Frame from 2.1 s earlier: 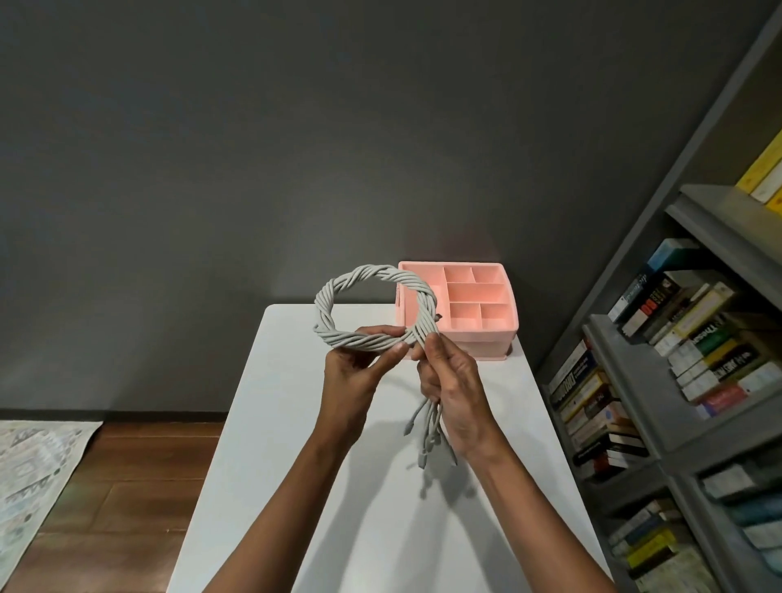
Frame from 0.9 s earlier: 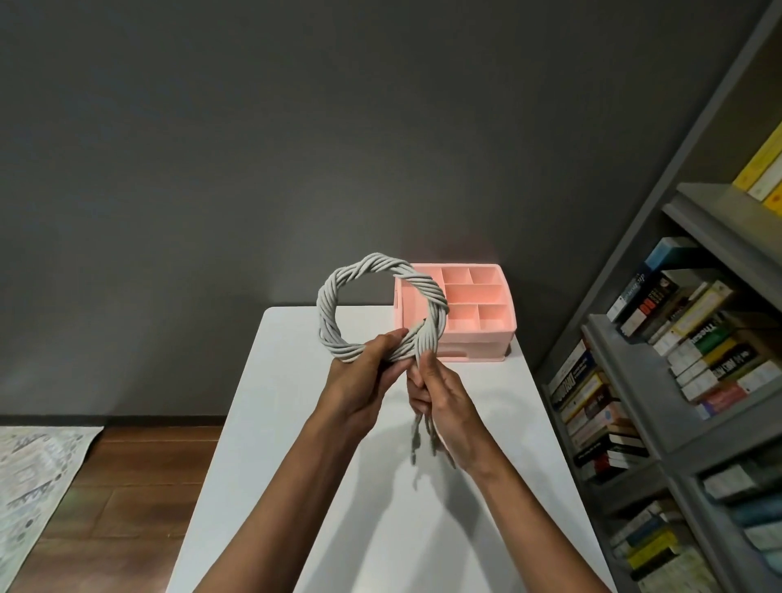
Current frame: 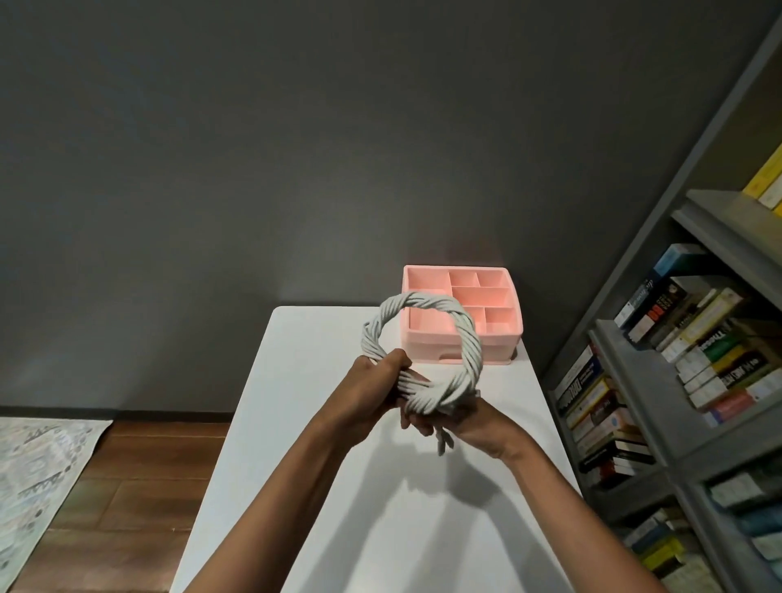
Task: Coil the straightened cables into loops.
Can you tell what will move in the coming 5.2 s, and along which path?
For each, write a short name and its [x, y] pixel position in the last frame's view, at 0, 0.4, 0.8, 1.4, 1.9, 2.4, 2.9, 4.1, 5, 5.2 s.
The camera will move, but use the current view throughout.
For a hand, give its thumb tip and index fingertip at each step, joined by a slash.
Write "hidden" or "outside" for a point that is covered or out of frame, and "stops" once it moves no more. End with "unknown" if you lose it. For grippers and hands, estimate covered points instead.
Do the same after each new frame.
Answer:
bundle of light gray charging cables: [424, 352] [438, 387] [446, 420] [436, 421] [425, 418] [424, 415] [422, 417] [401, 439] [424, 410] [426, 395]
left hand: [405, 366]/[421, 396] [412, 377]/[405, 393] [423, 399]/[416, 423] [414, 413]/[411, 431] [414, 413]/[422, 428] [410, 412]/[424, 418] [397, 423]/[418, 431] [401, 405]/[404, 411] [396, 363]/[394, 381] [390, 353]/[407, 364]
right hand: [411, 410]/[404, 413] [406, 409]/[405, 415] [409, 411]/[408, 412] [436, 375]/[442, 335] [424, 367]/[416, 348] [430, 367]/[427, 332] [421, 413]/[411, 417] [401, 425]/[413, 434] [466, 322]/[463, 338] [460, 360]/[445, 379]

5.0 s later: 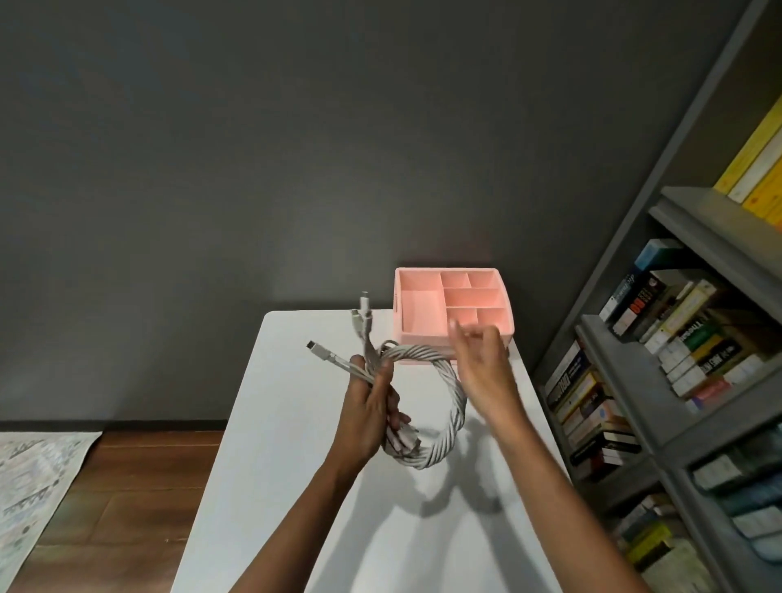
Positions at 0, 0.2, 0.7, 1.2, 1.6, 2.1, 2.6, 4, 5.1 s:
bundle of light gray charging cables: [415, 402] [417, 388] [394, 329] [394, 333] [398, 331] [405, 327] [407, 333] [421, 353] [442, 335]
left hand: [388, 358]/[386, 376] [381, 348]/[398, 359] [356, 322]/[370, 344] [359, 334]/[381, 352] [365, 332]/[390, 342] [372, 330]/[386, 359] [377, 341]/[378, 360] [371, 352]/[347, 323] [386, 361]/[409, 367]
right hand: [454, 316]/[452, 332] [449, 353]/[435, 372] [420, 352]/[462, 329] [407, 360]/[402, 352] [410, 347]/[408, 327] [405, 340]/[394, 337] [403, 343]/[396, 341] [436, 342]/[443, 336] [458, 330]/[452, 337]

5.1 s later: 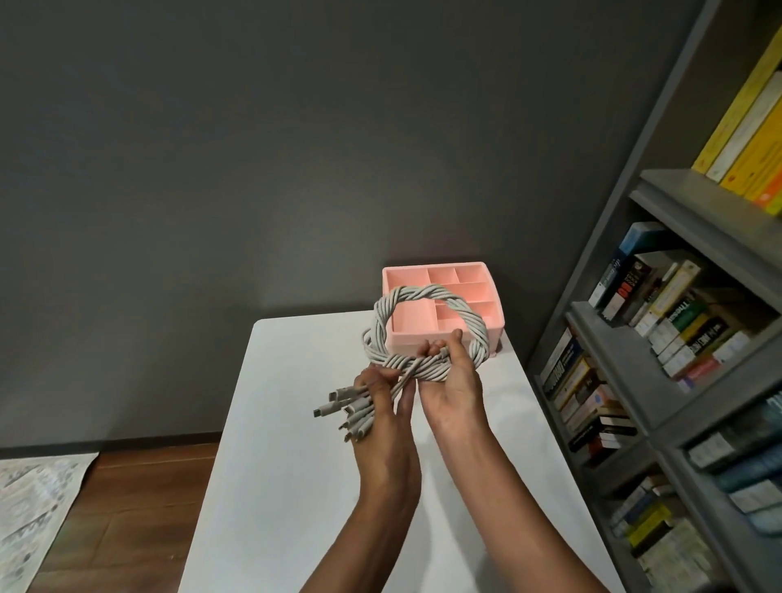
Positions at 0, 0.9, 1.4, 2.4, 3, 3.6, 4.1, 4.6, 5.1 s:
bundle of light gray charging cables: [428, 335] [417, 351] [441, 408] [443, 422] [417, 394] [424, 393] [422, 394] [380, 340] [389, 346]
left hand: [372, 366]/[395, 370] [352, 341]/[363, 353] [374, 345]/[398, 373] [403, 355]/[413, 375] [368, 350]/[366, 373] [378, 359]/[371, 383] [369, 361]/[364, 385] [319, 336]/[324, 354] [333, 340]/[341, 361]
right hand: [445, 329]/[439, 336] [430, 352]/[415, 364] [409, 366]/[392, 342] [399, 346]/[421, 367] [464, 298]/[430, 337] [455, 312]/[472, 356] [433, 322]/[443, 360] [372, 427]/[386, 401] [396, 373]/[408, 364]

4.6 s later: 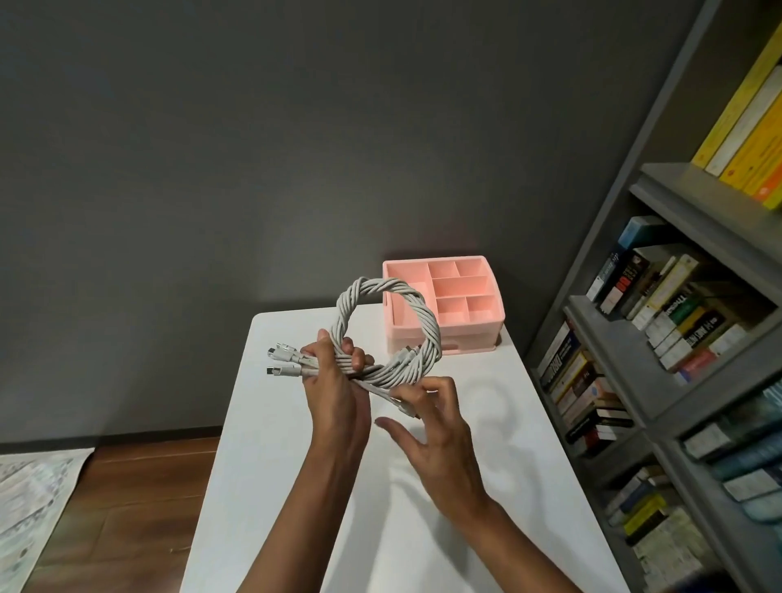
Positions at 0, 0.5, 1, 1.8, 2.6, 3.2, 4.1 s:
bundle of light gray charging cables: [385, 333] [394, 338] [402, 327] [408, 340] [400, 343] [412, 342] [386, 347]
left hand: [323, 328]/[329, 346] [338, 332]/[347, 353] [340, 330]/[351, 342] [349, 335]/[370, 332] [357, 337]/[378, 349] [366, 341]/[384, 337] [328, 343]/[353, 344]
right hand: [378, 418]/[392, 393] [401, 365]/[413, 356] [417, 351]/[413, 342] [418, 356]/[431, 353] [416, 355]/[424, 358] [412, 352]/[417, 356] [410, 397]/[408, 360]

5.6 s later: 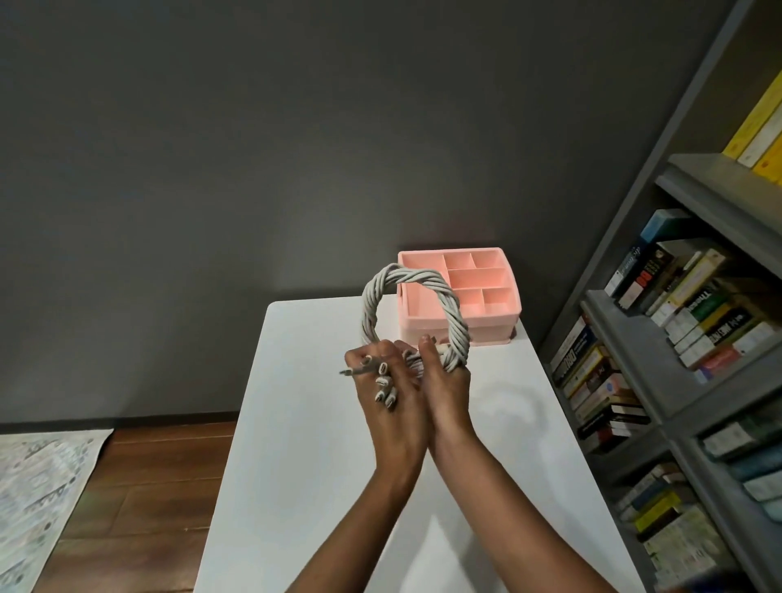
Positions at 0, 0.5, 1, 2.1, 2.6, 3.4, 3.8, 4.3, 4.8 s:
bundle of light gray charging cables: [414, 320] [435, 325] [427, 318] [427, 332] [426, 336] [424, 340] [417, 355] [397, 363] [406, 376]
left hand: [389, 337]/[395, 351] [389, 356]/[392, 347] [380, 347]/[394, 339] [386, 375]/[395, 366] [364, 337]/[396, 355] [394, 345]/[416, 354] [401, 357]/[417, 371] [340, 336]/[360, 370] [341, 341]/[375, 387]
right hand: [418, 340]/[410, 341] [425, 343]/[420, 345] [418, 332]/[416, 327] [426, 344]/[424, 346] [426, 347]/[425, 340] [416, 358]/[414, 358] [409, 372]/[407, 374] [415, 342]/[412, 350] [436, 335]/[445, 377]

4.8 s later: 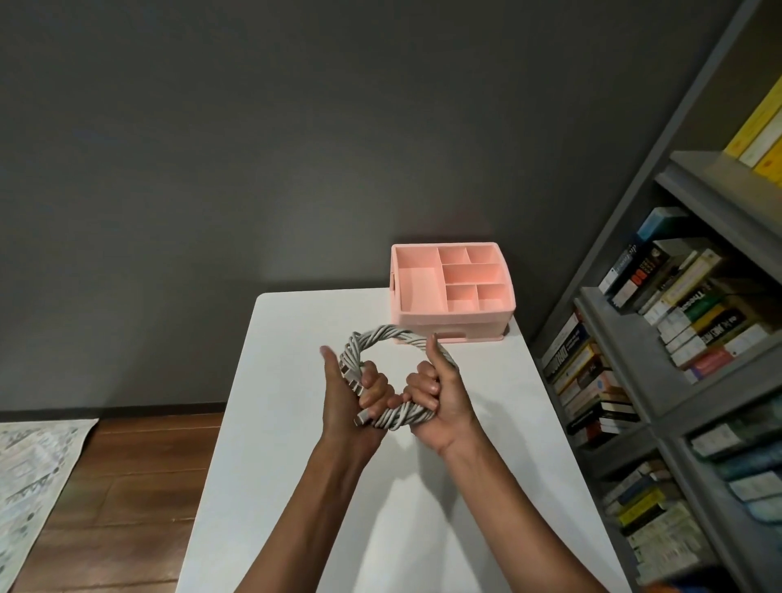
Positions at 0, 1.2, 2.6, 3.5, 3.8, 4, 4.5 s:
bundle of light gray charging cables: [397, 377] [379, 368] [407, 394] [422, 413] [415, 398] [424, 407] [433, 405]
left hand: [331, 338]/[365, 388] [323, 336]/[351, 389] [364, 339]/[368, 401] [387, 349]/[380, 412] [379, 339]/[379, 400] [388, 345]/[385, 408] [381, 333]/[389, 404]
right hand: [429, 334]/[437, 377] [409, 344]/[390, 366] [409, 327]/[401, 310] [415, 324]/[405, 373] [431, 330]/[415, 362] [428, 334]/[436, 375] [394, 347]/[393, 363]

